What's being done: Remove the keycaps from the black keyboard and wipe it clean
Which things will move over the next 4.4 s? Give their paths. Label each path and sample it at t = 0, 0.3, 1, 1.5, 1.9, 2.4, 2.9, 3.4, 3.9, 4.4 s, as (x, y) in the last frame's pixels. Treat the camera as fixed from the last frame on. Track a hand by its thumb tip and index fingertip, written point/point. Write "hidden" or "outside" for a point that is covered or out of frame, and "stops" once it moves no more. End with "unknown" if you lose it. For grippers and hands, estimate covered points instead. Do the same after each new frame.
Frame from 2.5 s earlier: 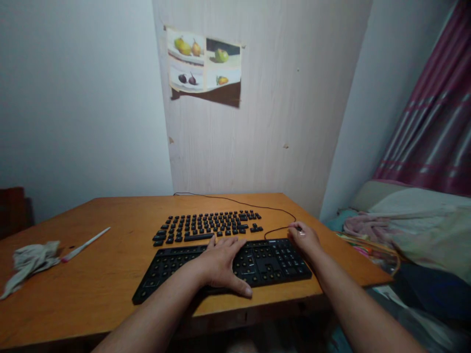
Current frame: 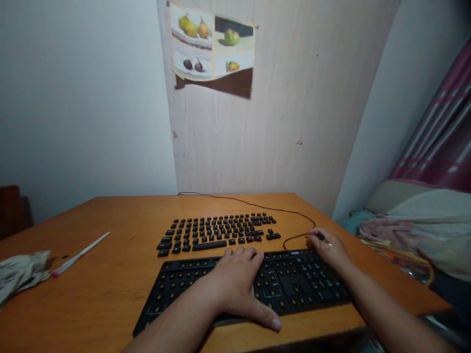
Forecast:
wire keycap puller with black handle: (320, 236) (320, 237) (323, 236) (327, 232) (330, 230) (322, 235) (321, 244) (319, 245) (315, 246) (311, 245)
right hand: (309, 238)/(308, 237) (310, 238)/(309, 238) (311, 234)/(311, 236) (319, 229)/(319, 232) (318, 228)/(321, 230) (310, 233)/(314, 241) (308, 243)/(314, 248) (305, 245)/(311, 249) (302, 247)/(305, 251) (300, 248)/(303, 252)

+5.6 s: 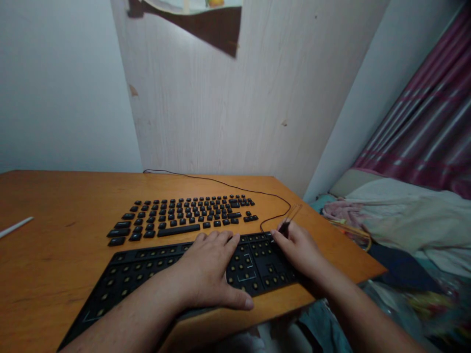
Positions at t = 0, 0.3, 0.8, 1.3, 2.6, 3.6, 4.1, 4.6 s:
wire keycap puller with black handle: (286, 227) (287, 225) (285, 227) (284, 227) (298, 216) hidden hidden (267, 184)
small black keycap: hidden hidden hidden hidden (281, 228) hidden hidden (256, 193)
left hand: (252, 310)/(241, 239) (251, 311)/(241, 239) (252, 311)/(241, 239) (252, 309)/(241, 238) (251, 312)/(241, 238) (245, 298)/(241, 238) (223, 285)/(240, 240) (238, 292)/(241, 237)
right hand: (274, 232)/(279, 235) (277, 229)/(279, 229) (277, 232)/(279, 231) (273, 233)/(278, 236) (285, 218)/(289, 219) unknown

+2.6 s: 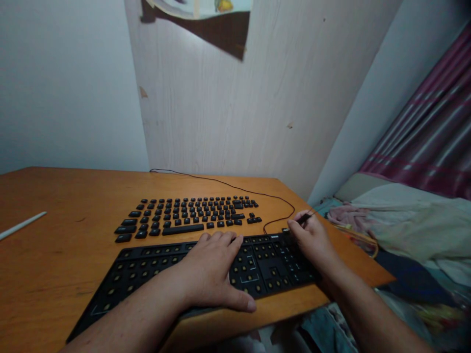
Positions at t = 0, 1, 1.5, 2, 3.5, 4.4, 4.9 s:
wire keycap puller with black handle: (302, 219) hidden hidden (271, 185) (249, 223) (271, 198) (270, 199)
small black keycap: (286, 230) hidden hidden (261, 194) hidden (263, 199) (262, 199)
left hand: (254, 314)/(245, 239) (248, 300)/(245, 240) (226, 285)/(244, 241) (240, 293)/(245, 238) (231, 223)/(225, 214) (232, 241)/(233, 238) (233, 244)/(234, 241)

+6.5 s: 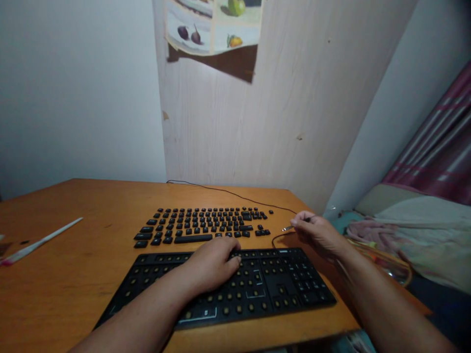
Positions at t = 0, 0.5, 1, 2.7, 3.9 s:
wire keycap puller with black handle: (304, 221) (314, 235) (310, 243) hidden (310, 209)
right hand: (292, 221)/(299, 225) (304, 234)/(306, 238) (297, 243)/(302, 250) unknown

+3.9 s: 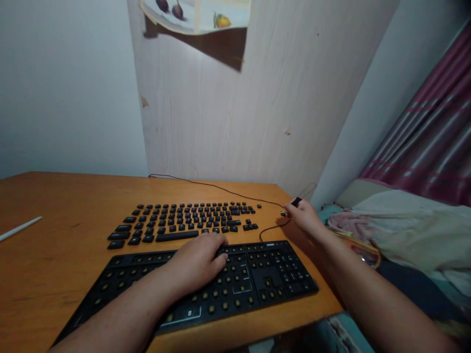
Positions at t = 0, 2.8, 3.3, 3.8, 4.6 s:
wire keycap puller with black handle: (296, 203) (279, 202) (278, 201) (269, 212) (269, 215)
small black keycap: (283, 214) hidden hidden (259, 213) (259, 214)
right hand: (286, 206)/(289, 211) (271, 206)/(272, 209) (269, 203)/(270, 207) (263, 216)/(259, 211) (262, 219)/(259, 213)

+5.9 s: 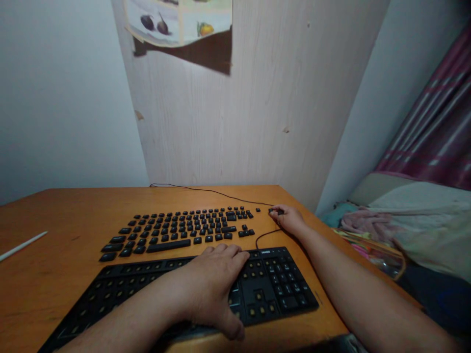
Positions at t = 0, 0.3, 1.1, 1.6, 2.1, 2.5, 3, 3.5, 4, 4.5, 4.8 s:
wire keycap puller with black handle: (280, 211) (279, 210) (275, 209) (276, 210) (275, 208) (274, 209) (274, 209) (274, 208) (285, 202) (289, 191) (292, 191)
left hand: (242, 340)/(251, 258) (243, 334)/(248, 257) (233, 326)/(246, 258) (234, 318)/(246, 260) (242, 315)/(244, 253) (233, 314)/(244, 256) (233, 315)/(244, 258) (234, 317)/(245, 258) (238, 319)/(247, 258) (241, 337)/(244, 259) (241, 329)/(244, 259)
right hand: (271, 214)/(271, 211) (271, 214)/(271, 212) (268, 213)/(267, 211) (267, 213)/(266, 211) (267, 212)/(265, 211) (267, 212)/(265, 210) (266, 213)/(264, 210) (267, 212)/(264, 210) (276, 201)/(275, 203) (279, 194)/(280, 196) (278, 191)/(281, 196)

